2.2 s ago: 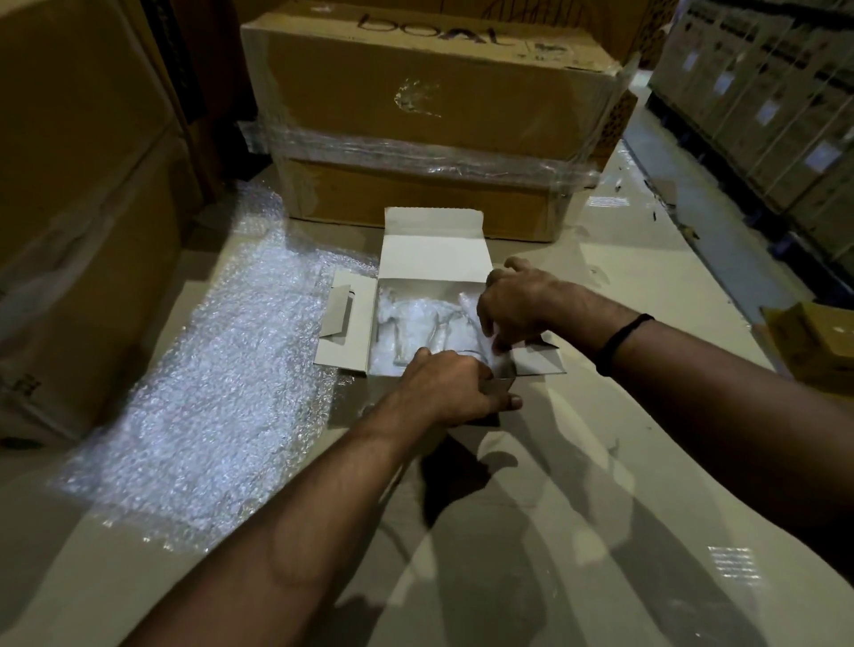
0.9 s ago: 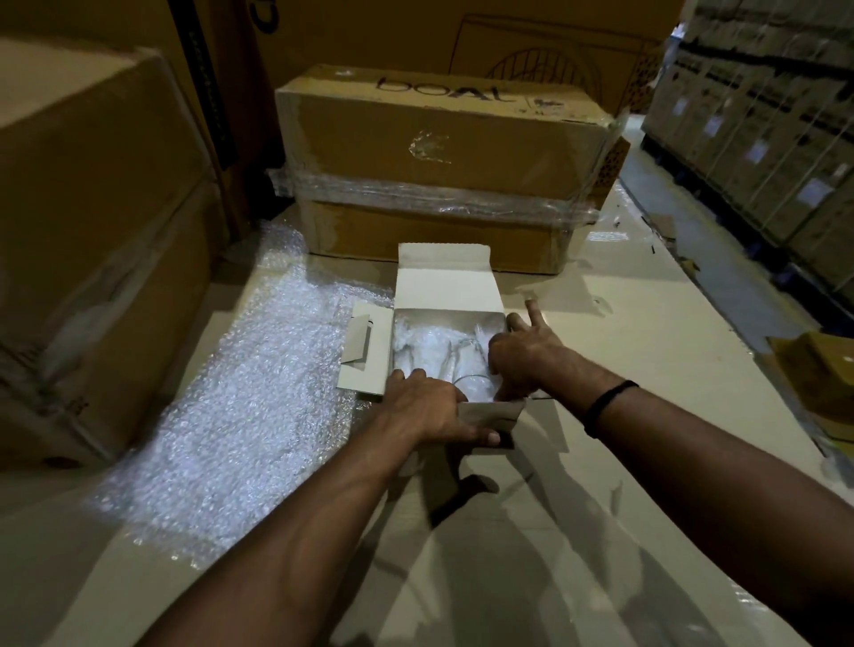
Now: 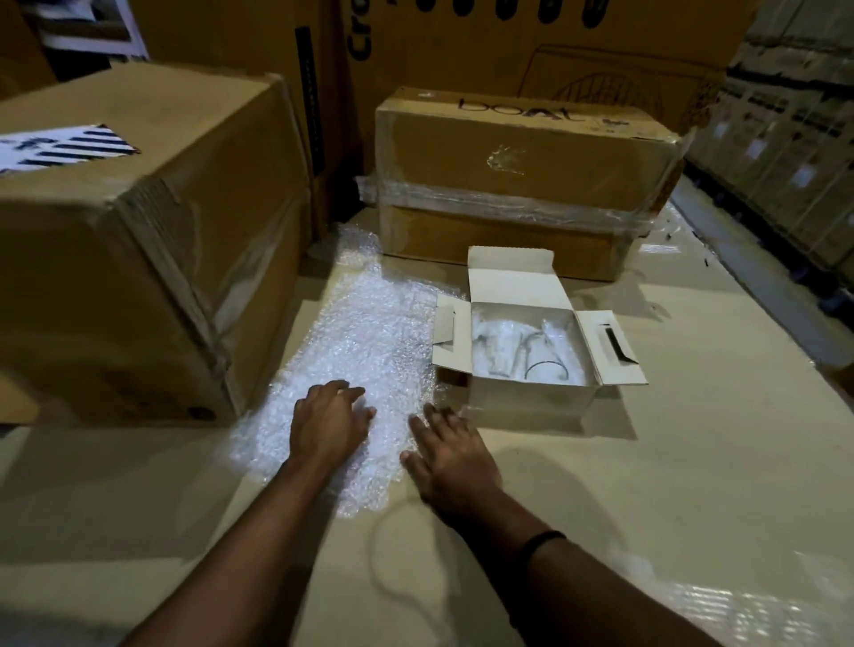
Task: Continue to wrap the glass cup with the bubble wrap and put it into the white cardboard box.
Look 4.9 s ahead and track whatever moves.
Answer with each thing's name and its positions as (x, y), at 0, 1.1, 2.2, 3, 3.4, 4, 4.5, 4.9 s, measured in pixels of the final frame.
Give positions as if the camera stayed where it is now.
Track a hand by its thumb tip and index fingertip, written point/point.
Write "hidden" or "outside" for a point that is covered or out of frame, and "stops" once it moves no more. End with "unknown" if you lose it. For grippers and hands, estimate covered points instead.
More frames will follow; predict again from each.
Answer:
clear bubble wrap sheet: (363, 374) (354, 392) (419, 458) (479, 483) (531, 501) (566, 526) (592, 511) (592, 506)
left hand: (373, 406)/(363, 387) (387, 392)/(388, 401) (358, 353)/(358, 385) (358, 436)/(350, 432) (375, 476)/(374, 442) (476, 500)/(482, 469) (550, 500)/(536, 479) (549, 494)/(543, 479)
right hand: (408, 456)/(417, 424) (380, 476)/(384, 472) (541, 540)/(530, 530) (606, 483)/(614, 447) (662, 495)/(692, 421) (583, 446)/(575, 430) (641, 461)/(651, 413) (601, 489)/(619, 457)

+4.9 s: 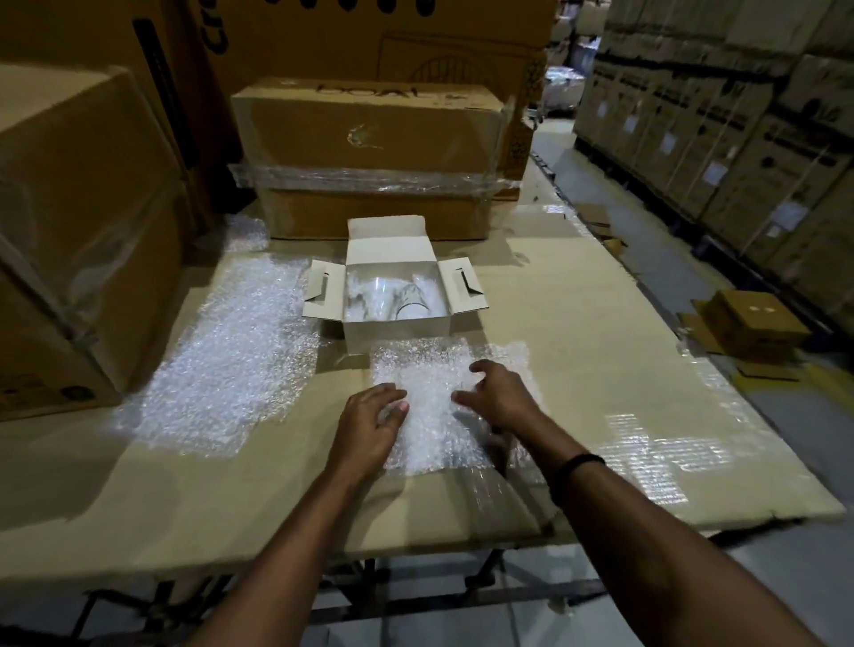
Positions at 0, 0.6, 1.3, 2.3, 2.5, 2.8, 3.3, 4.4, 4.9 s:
clear bubble wrap sheet: (443, 407) (472, 403) (456, 405) (411, 377) (399, 381) (387, 382) (388, 401) (396, 401) (395, 290)
left hand: (406, 403)/(405, 395) (426, 418)/(419, 387) (396, 398)/(391, 400) (363, 383)/(367, 380) (342, 396)/(335, 391) (330, 381)/(330, 378) (327, 418)/(347, 389) (362, 394)/(362, 385) (357, 322)/(365, 300)
right hand: (451, 394)/(470, 369) (530, 386)/(525, 375) (475, 411)/(479, 380) (470, 348)/(473, 328) (458, 344)/(457, 322) (433, 324)/(440, 309) (465, 402)/(450, 395) (437, 412)/(429, 391) (434, 261)/(421, 260)

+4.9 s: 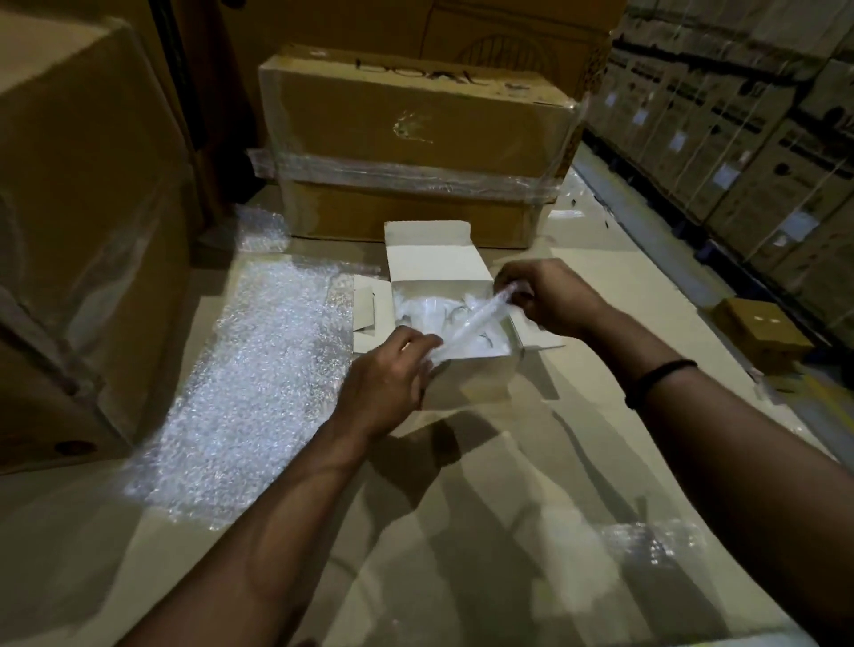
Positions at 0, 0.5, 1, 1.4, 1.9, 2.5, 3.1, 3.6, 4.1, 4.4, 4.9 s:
clear bubble wrap sheet: (470, 328) (450, 322) (455, 323) (452, 320) stops
left hand: (425, 367)/(437, 341) (455, 348)/(448, 355) (445, 340)/(448, 326) (466, 335)/(462, 324) (461, 333)/(451, 333) (459, 333)/(453, 333) (465, 335)/(448, 360) (467, 337)/(454, 349) (469, 339)/(458, 349) (473, 358)/(461, 363) (486, 363)/(469, 354)
right hand: (515, 294)/(498, 291) (466, 287)/(447, 293) (487, 292)/(448, 281) (484, 314)/(448, 306) (487, 316)/(449, 319) (472, 308)/(448, 302) (481, 316)/(444, 319) (472, 309)/(445, 303) (478, 301)/(454, 299) (469, 319)/(443, 327) (477, 311)/(443, 322)

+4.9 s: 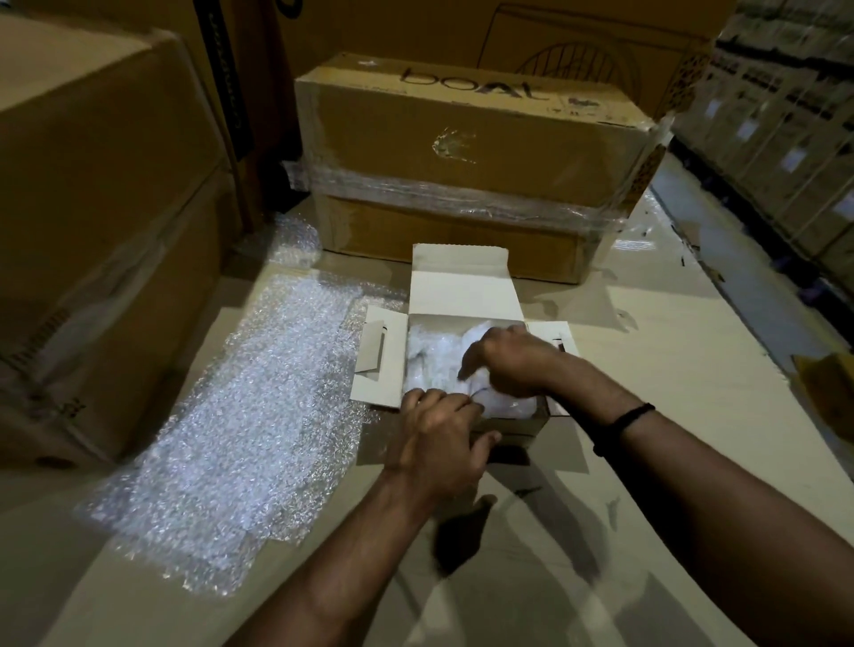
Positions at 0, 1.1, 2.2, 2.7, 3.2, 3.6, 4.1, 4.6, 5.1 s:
clear bubble wrap sheet: (258, 420) (258, 420) (258, 420) (258, 420) (239, 420) (253, 482) (424, 579) (498, 600) outside
left hand: (494, 432)/(478, 415) (519, 398)/(480, 411) (505, 436)/(459, 426) (295, 465)/(284, 465) (285, 444)/(281, 454) (290, 516)/(299, 507) (404, 578)/(410, 490) (469, 574)/(474, 489) (403, 513)/(406, 487)
right hand: (497, 362)/(458, 368) (489, 365)/(458, 372) (528, 411)/(518, 375) (363, 487)/(357, 462) (347, 504)/(353, 468) (331, 440)/(340, 442) (498, 516)/(488, 493) (596, 526)/(586, 487) outside/(492, 574)

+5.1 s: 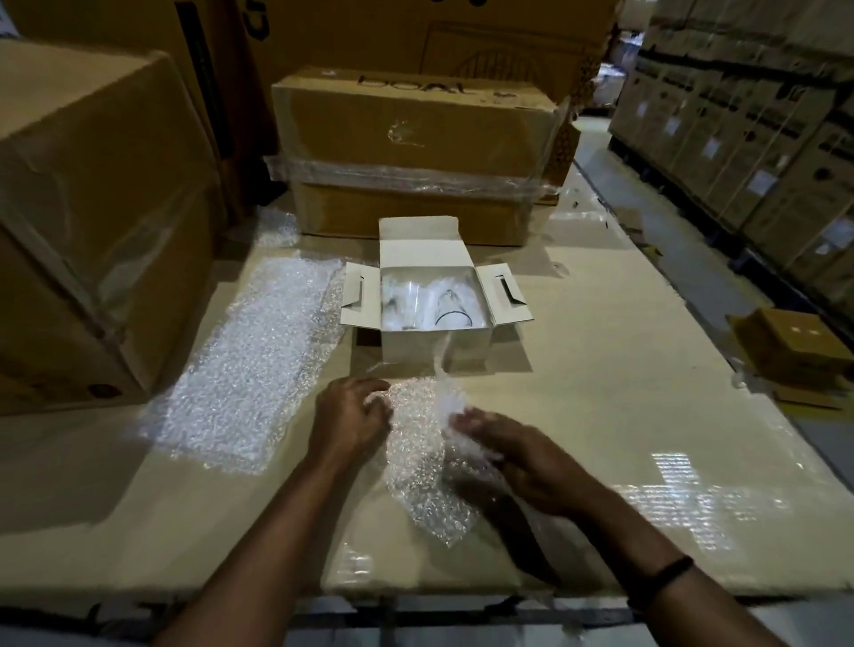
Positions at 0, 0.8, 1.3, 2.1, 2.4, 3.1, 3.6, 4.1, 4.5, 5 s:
clear bubble wrap sheet: (430, 447) (432, 446) (420, 456) (427, 447) (410, 342) (398, 277) (393, 292) stops
left hand: (387, 402)/(388, 384) (404, 426)/(395, 358) (386, 458)/(388, 444) (389, 436)/(400, 420) (372, 372)/(374, 346) (393, 307)/(390, 301) (416, 312)/(391, 332) (426, 315)/(401, 323) (428, 307)/(397, 323) (434, 306)/(395, 336)
right hand: (474, 447)/(453, 412) (482, 445)/(483, 429) (484, 482)/(479, 463) (478, 447)/(476, 435) (458, 321)/(451, 309) (406, 250)/(405, 245) (406, 267)/(393, 264) (399, 294)/(377, 303) (406, 261)/(382, 272) (410, 259)/(387, 272)

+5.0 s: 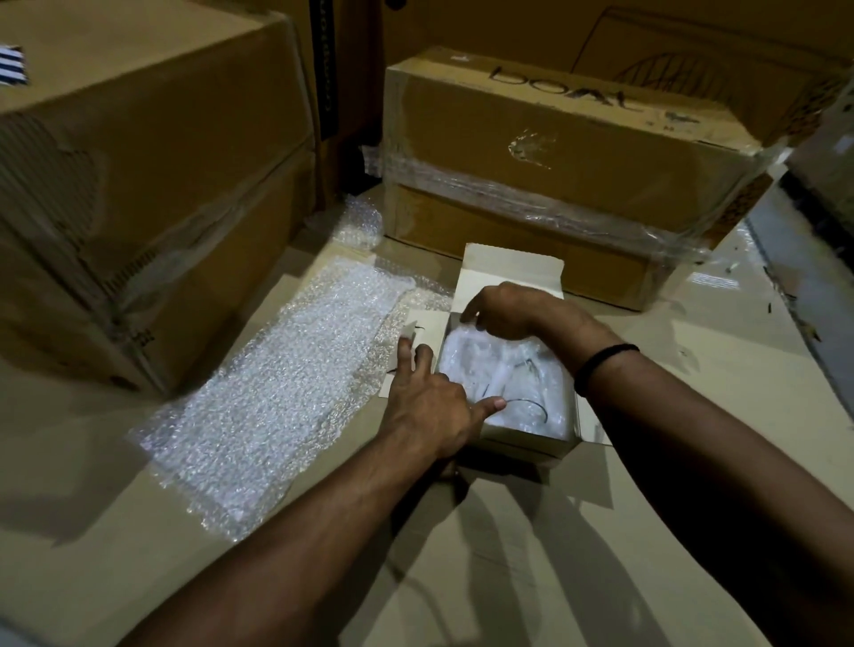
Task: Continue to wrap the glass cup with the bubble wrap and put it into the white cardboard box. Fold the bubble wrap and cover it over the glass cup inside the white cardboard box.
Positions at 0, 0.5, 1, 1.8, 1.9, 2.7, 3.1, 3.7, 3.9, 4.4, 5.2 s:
clear bubble wrap sheet: (283, 390) (283, 390) (283, 390) (283, 390) (283, 390) (301, 412) (365, 527) (434, 529) (471, 538) (469, 536) (518, 583)
left hand: (504, 395)/(447, 404) (493, 403)/(447, 398) (498, 401)/(447, 401) (301, 433)/(304, 410) (286, 432)/(279, 418) (295, 458)/(300, 448) (300, 410)/(303, 416) (341, 476)/(337, 477) (366, 510)/(352, 511) (340, 508)/(312, 491) (451, 624)/(462, 584)
right hand: (492, 314)/(460, 319) (461, 348)/(453, 343) (477, 322)/(449, 329) (456, 365)/(437, 342) (412, 404)/(398, 386) (340, 425)/(341, 424) (404, 462)/(380, 457) (518, 578)/(511, 539) (581, 553)/(559, 511) (478, 560)/(500, 501) (478, 512)/(489, 458)

